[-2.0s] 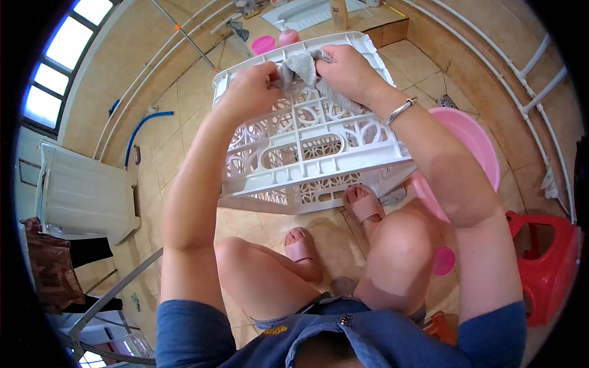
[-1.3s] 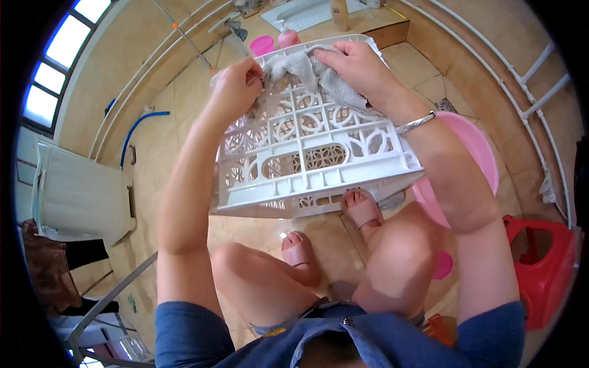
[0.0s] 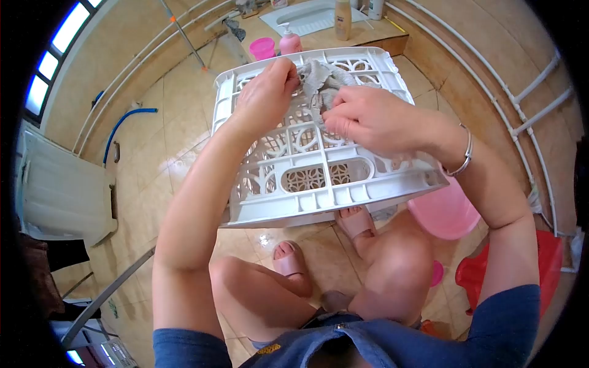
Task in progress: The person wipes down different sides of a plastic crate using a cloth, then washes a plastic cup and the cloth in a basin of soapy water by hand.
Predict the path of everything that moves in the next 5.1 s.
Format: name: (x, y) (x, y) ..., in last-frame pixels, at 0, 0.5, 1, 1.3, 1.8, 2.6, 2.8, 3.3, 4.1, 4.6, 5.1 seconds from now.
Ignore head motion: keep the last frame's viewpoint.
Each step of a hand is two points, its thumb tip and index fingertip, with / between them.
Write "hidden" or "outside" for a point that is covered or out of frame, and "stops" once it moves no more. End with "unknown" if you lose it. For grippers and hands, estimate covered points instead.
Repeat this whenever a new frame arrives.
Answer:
white plastic crate: (318, 136) (320, 139) (318, 138) (318, 137) (319, 140) (313, 140) (304, 141) (296, 140) (288, 140) (267, 153) (272, 147)
gray cloth: (322, 85) (315, 82) (320, 84) (325, 86) (318, 88) (314, 97) (294, 99) (288, 87) (296, 106) (276, 115) (265, 117)
left hand: (294, 81)/(288, 76) (295, 80)/(292, 76) (295, 81)/(290, 76) (296, 82)/(291, 76) (294, 80)/(290, 75) (289, 83)/(293, 70) (286, 82)/(289, 70) (289, 88)/(291, 73) (279, 76)/(280, 69) (237, 102)/(240, 93) (240, 105)/(242, 99)
right hand: (334, 125)/(333, 119) (334, 122)/(341, 111) (336, 112)/(336, 106) (346, 115)/(340, 108) (329, 129)/(328, 124) (302, 152)/(300, 145) (290, 141)/(287, 137) (290, 135)/(281, 133) (294, 129)/(293, 133) (282, 104)/(279, 107) (286, 137)/(276, 133)

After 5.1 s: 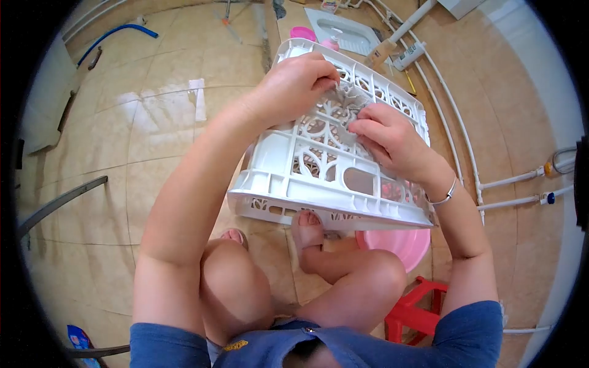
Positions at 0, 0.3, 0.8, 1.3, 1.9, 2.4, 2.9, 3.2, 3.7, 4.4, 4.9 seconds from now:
white plastic crate: (339, 140) (334, 139) (335, 139) (334, 139) (333, 140) (314, 148) (334, 138) (347, 139) (352, 144) (344, 149) (339, 145)
gray cloth: (350, 110) (343, 113) (345, 115) (345, 121) (304, 110) (284, 94) (331, 131) (375, 178) (383, 144) (371, 91) (481, 213)
left hand: (329, 83)/(332, 80) (327, 78)/(330, 76) (325, 76)/(328, 74) (324, 76)/(328, 72) (319, 68)/(321, 68) (284, 45)/(290, 42) (310, 116)/(313, 113) (333, 180)/(339, 175) (358, 146)/(371, 144) (354, 80)/(360, 77) (476, 219)/(478, 217)
right hand: (360, 139)/(355, 131) (341, 160)/(336, 146) (336, 169)/(327, 155) (322, 185)/(313, 173) (306, 157)/(291, 146) (303, 106)/(296, 100) (346, 140)/(345, 131) (379, 200)/(382, 191) (392, 155)/(397, 145) (377, 94)/(378, 90) (493, 189)/(486, 183)

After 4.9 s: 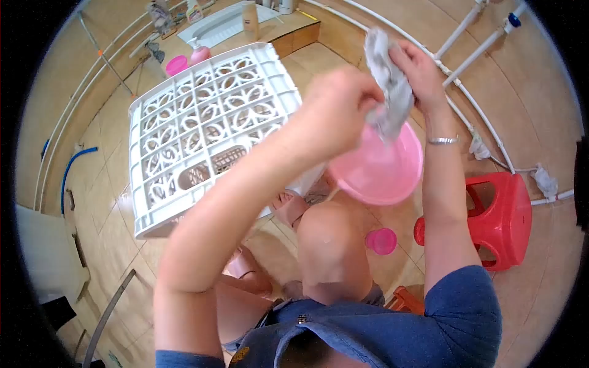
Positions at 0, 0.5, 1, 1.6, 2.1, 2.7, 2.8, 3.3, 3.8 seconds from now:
gray cloth: (388, 87) (369, 176) (355, 159) (165, 103) (210, 70) (237, 73) (194, 81) (195, 115) (167, 86)
left hand: (368, 103)/(374, 96) (382, 163)/(391, 142) (391, 176)/(399, 159) (157, 104)/(155, 82) (178, 113)/(177, 89) (169, 113)/(178, 93) (165, 110)/(170, 86) (165, 118)/(174, 99) (162, 119)/(163, 101)
right hand: (390, 47)/(381, 48) (380, 172)/(381, 173) (366, 139)/(362, 141) (157, 113)/(160, 100) (210, 79)/(216, 69) (249, 77)/(262, 70) (205, 77)/(217, 66) (195, 145)/(210, 132) (169, 81)/(179, 76)

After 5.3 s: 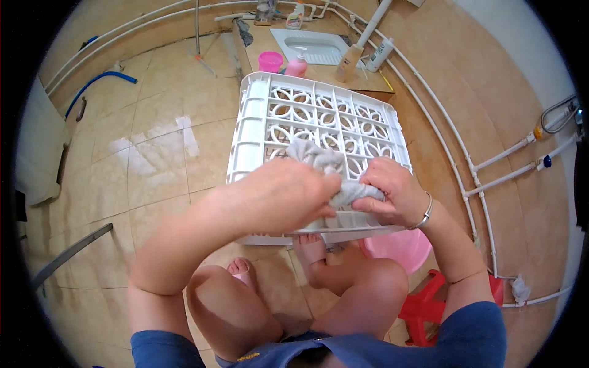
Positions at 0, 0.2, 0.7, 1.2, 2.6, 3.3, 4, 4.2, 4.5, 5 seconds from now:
white plastic crate: (322, 156) (316, 153) (309, 152) (308, 151) (313, 153) (307, 152) (293, 154) stops
gray cloth: (329, 171) (327, 174) (354, 156) (341, 158) (347, 154) (339, 155) (337, 148) (338, 145) stops
left hand: (323, 213)/(315, 196) (323, 219)/(312, 200) (311, 204)/(320, 183) (315, 196)/(325, 177) (317, 200)/(328, 181) (313, 195)/(321, 183) (307, 197)/(313, 184) stops
right hand: (358, 203)/(364, 190) (365, 180)/(370, 172) (368, 126)/(369, 118) (337, 127)/(338, 123) (343, 112)/(346, 111) (307, 103)/(309, 96) (314, 97)/(312, 91) (327, 100)/(324, 95) (312, 93)/(311, 89) (316, 99)/(314, 96)

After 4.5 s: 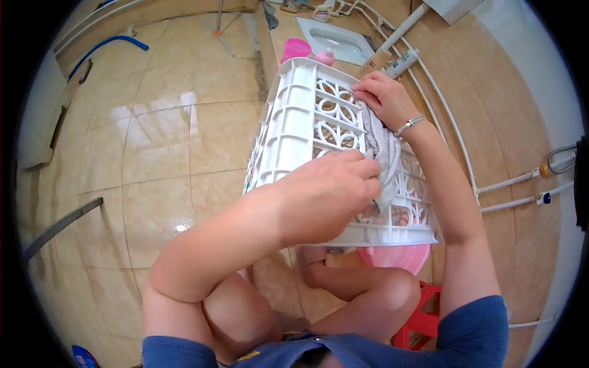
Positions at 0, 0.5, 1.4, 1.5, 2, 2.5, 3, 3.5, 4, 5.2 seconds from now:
white plastic crate: (339, 156) (336, 156) (334, 155) (329, 154) (328, 157) (349, 157) (353, 158) (357, 158) (357, 163) (369, 168)
gray cloth: (383, 153) (387, 153) (383, 148) (384, 161) (383, 180) (395, 158) (400, 165) (390, 159) (377, 160) (405, 153)
right hand: (359, 94)/(357, 89) (362, 101)/(360, 97) (363, 88)/(363, 85) (356, 107)/(354, 103) (312, 101)/(309, 95) (387, 102)/(388, 96) (408, 122)/(411, 119) (383, 107)/(378, 100) (377, 100)/(378, 101) (414, 126)/(409, 128)

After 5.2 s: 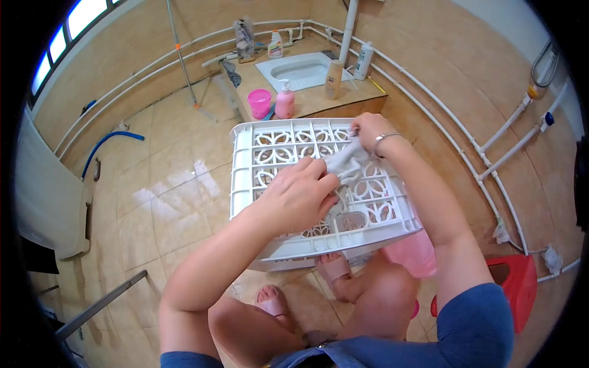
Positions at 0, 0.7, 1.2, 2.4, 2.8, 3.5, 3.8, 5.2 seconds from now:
gray cloth: (346, 162) (354, 164) (354, 164) (370, 160) (372, 162) (367, 170) (366, 175) (374, 151)
left hand: (329, 199)/(329, 190) (334, 185)/(346, 167) (333, 183)/(342, 170) (346, 193)/(356, 183) (347, 195)/(357, 184) (343, 190)/(352, 181) (343, 189)/(350, 181) (361, 142)/(363, 136)
right hand: (357, 131)/(356, 133) (352, 133)/(352, 129) (367, 130)/(364, 128) (359, 123)/(361, 118) (359, 122)/(360, 119) (362, 128)/(361, 124) (345, 125)/(345, 124) (386, 139)/(384, 134)

